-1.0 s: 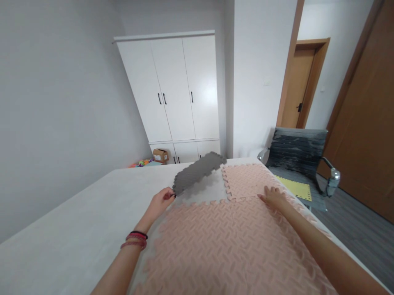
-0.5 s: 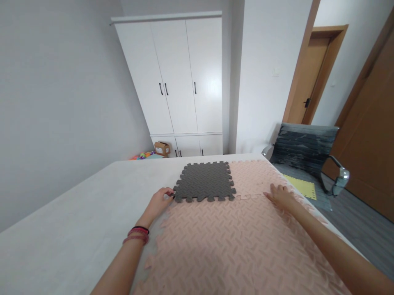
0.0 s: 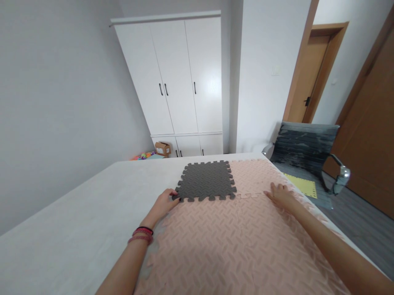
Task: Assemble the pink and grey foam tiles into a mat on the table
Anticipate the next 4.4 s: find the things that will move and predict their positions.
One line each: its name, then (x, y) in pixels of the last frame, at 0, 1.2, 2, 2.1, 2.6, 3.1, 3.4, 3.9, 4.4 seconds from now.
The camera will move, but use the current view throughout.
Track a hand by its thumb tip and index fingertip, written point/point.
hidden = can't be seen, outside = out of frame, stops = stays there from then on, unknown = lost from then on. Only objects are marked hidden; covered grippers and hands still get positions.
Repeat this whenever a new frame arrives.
left hand: (179, 198)/(177, 194) (194, 208)/(194, 201) (194, 210)/(199, 200) stops
right hand: (267, 192)/(272, 184) (268, 192)/(273, 186) (207, 211)/(214, 200) (207, 211)/(214, 200) (234, 195)/(233, 193) (232, 184)/(230, 178) (233, 181)/(230, 176) (230, 172)/(229, 169) (227, 168)/(226, 166)

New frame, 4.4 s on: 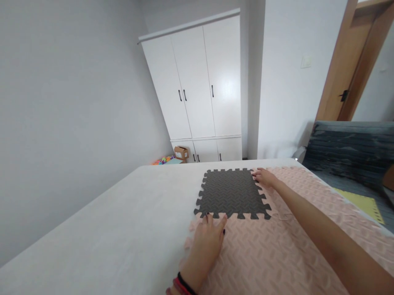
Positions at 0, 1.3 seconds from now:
right hand: (255, 177)/(253, 174) (290, 233)/(282, 220)

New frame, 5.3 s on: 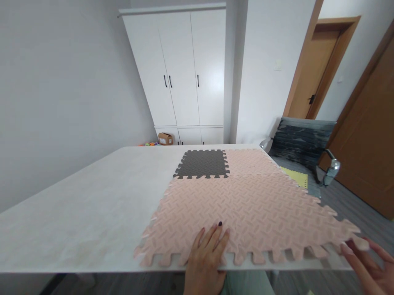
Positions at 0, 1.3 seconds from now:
pink foam tile: (250, 161) (227, 141)
pink foam tile: (279, 207) (239, 177)
left hand: (213, 267)/(230, 232) (217, 257)/(229, 232)
right hand: (344, 247)/(357, 237) (237, 236)/(252, 205)

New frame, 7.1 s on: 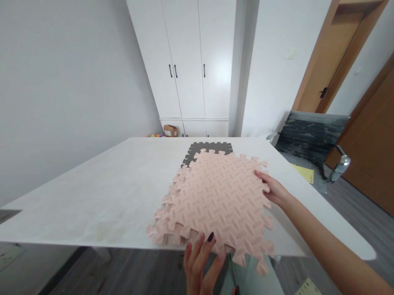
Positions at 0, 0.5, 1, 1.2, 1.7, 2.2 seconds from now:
grey foam tile: (208, 149) (208, 149) (207, 153) (207, 152) (199, 131) (168, 185)
pink foam tile: (222, 197) (206, 202) (205, 198) stops
left hand: (225, 275)/(220, 253) (223, 254)/(218, 229) (226, 250)/(226, 227) stops

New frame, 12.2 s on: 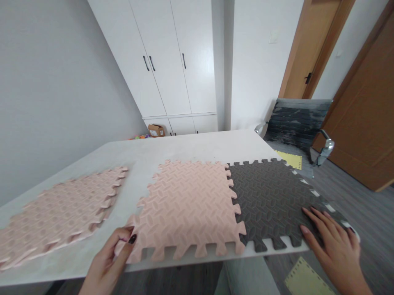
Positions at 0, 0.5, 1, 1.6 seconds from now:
left hand: (134, 241)/(129, 242) (144, 241)/(139, 235) (236, 227)/(236, 206) (241, 224)/(236, 205)
right hand: (305, 231)/(305, 211) (305, 231)/(305, 211) (305, 232)/(305, 212) (290, 214)/(285, 197)

